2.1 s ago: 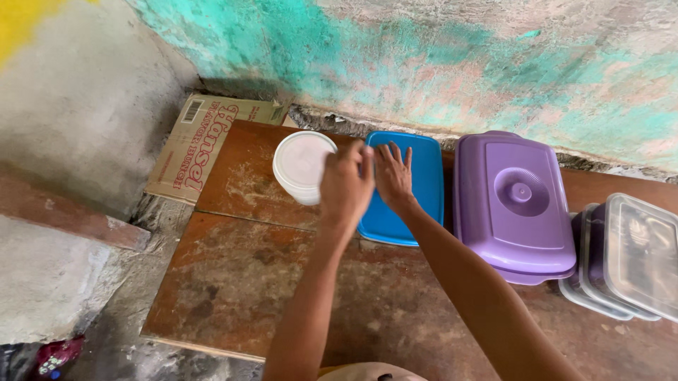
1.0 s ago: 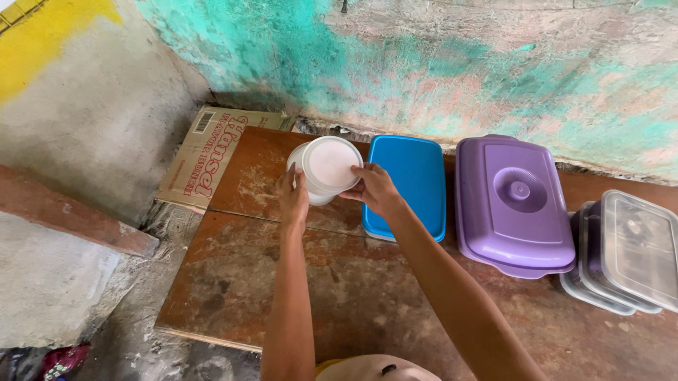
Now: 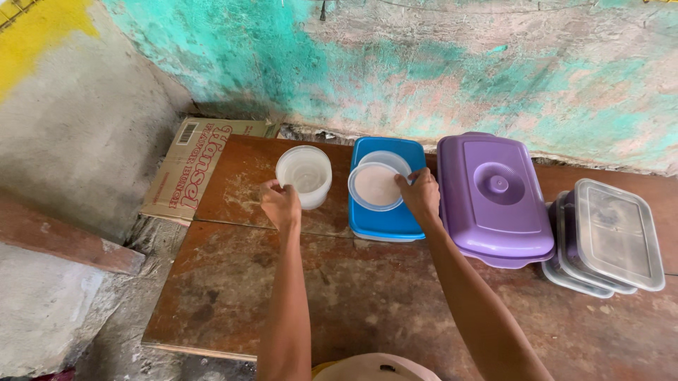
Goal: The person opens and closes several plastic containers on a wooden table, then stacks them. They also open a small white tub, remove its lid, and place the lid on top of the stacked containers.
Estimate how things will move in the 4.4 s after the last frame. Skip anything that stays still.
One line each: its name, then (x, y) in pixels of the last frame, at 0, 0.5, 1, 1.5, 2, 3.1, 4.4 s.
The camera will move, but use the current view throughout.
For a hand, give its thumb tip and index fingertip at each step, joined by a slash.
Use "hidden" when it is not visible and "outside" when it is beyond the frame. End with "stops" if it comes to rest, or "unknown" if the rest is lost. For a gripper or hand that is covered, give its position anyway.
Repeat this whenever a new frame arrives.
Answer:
round lid with red and yellow label: (377, 185) (385, 176) (380, 155) (404, 152) (396, 144) (386, 157) (402, 161)
translucent round plastic tub: (303, 174) (303, 175) (299, 167) (361, 158) (376, 162) (387, 165) (401, 168)
left hand: (286, 186)/(277, 182) (281, 178)/(276, 174) (274, 172)/(265, 168) (344, 167)/(332, 160) (365, 161)/(348, 143) (363, 166)/(354, 150) (382, 174)/(376, 154)
right hand: (397, 176)/(414, 178) (412, 165)/(417, 168) (400, 162)/(399, 160) (425, 152)/(424, 149) (398, 168)/(393, 146) (412, 171)/(402, 172) (423, 167)/(411, 168)

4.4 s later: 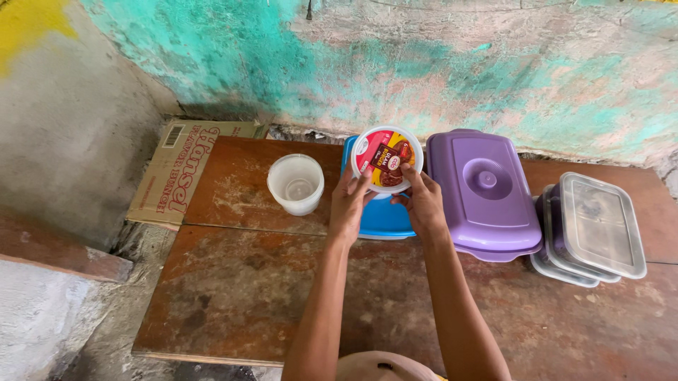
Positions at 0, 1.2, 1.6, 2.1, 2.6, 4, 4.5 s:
round lid with red and yellow label: (387, 159) (378, 152) (373, 147) (374, 149) (372, 147) (387, 156) (391, 166)
translucent round plastic tub: (386, 166) (378, 163) (373, 158) (374, 158) (372, 158) (387, 164) (390, 173)
right hand: (408, 164)/(397, 166) (406, 166)/(393, 164) (397, 165)/(386, 165) (406, 163)/(391, 163) (399, 167)/(387, 166) (425, 157)/(407, 154) (423, 160)/(409, 158)

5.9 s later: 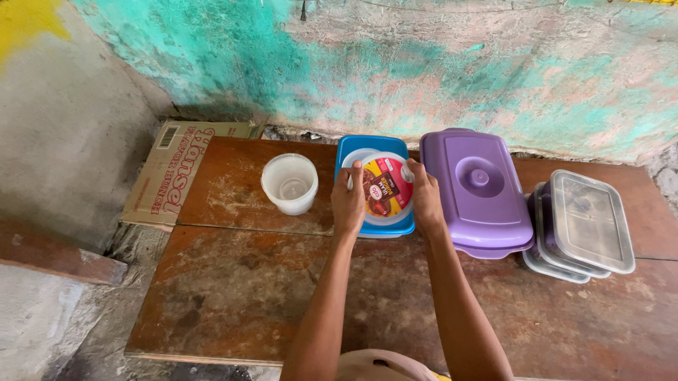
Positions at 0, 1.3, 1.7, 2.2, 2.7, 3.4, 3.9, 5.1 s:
round lid with red and yellow label: (385, 187) (384, 201) (384, 188) (382, 192) (382, 193) (385, 183) (464, 155) (488, 170)
translucent round plastic tub: (385, 194) (384, 205) (384, 195) (382, 197) (382, 198) (384, 190) (462, 163) (486, 176)
left hand: (356, 164)/(362, 179) (364, 167)/(368, 185) (351, 168)/(368, 177) (348, 169)/(364, 180) (353, 166)/(365, 177) (338, 167)/(358, 166) (361, 183)/(349, 175) (279, 185)/(258, 177)
right hand: (417, 158)/(406, 158) (388, 163)/(389, 177) (402, 154)/(399, 185) (400, 160)/(399, 192) (401, 160)/(397, 191) (405, 170)/(403, 168) (472, 170)/(494, 168) (438, 167)/(438, 163)

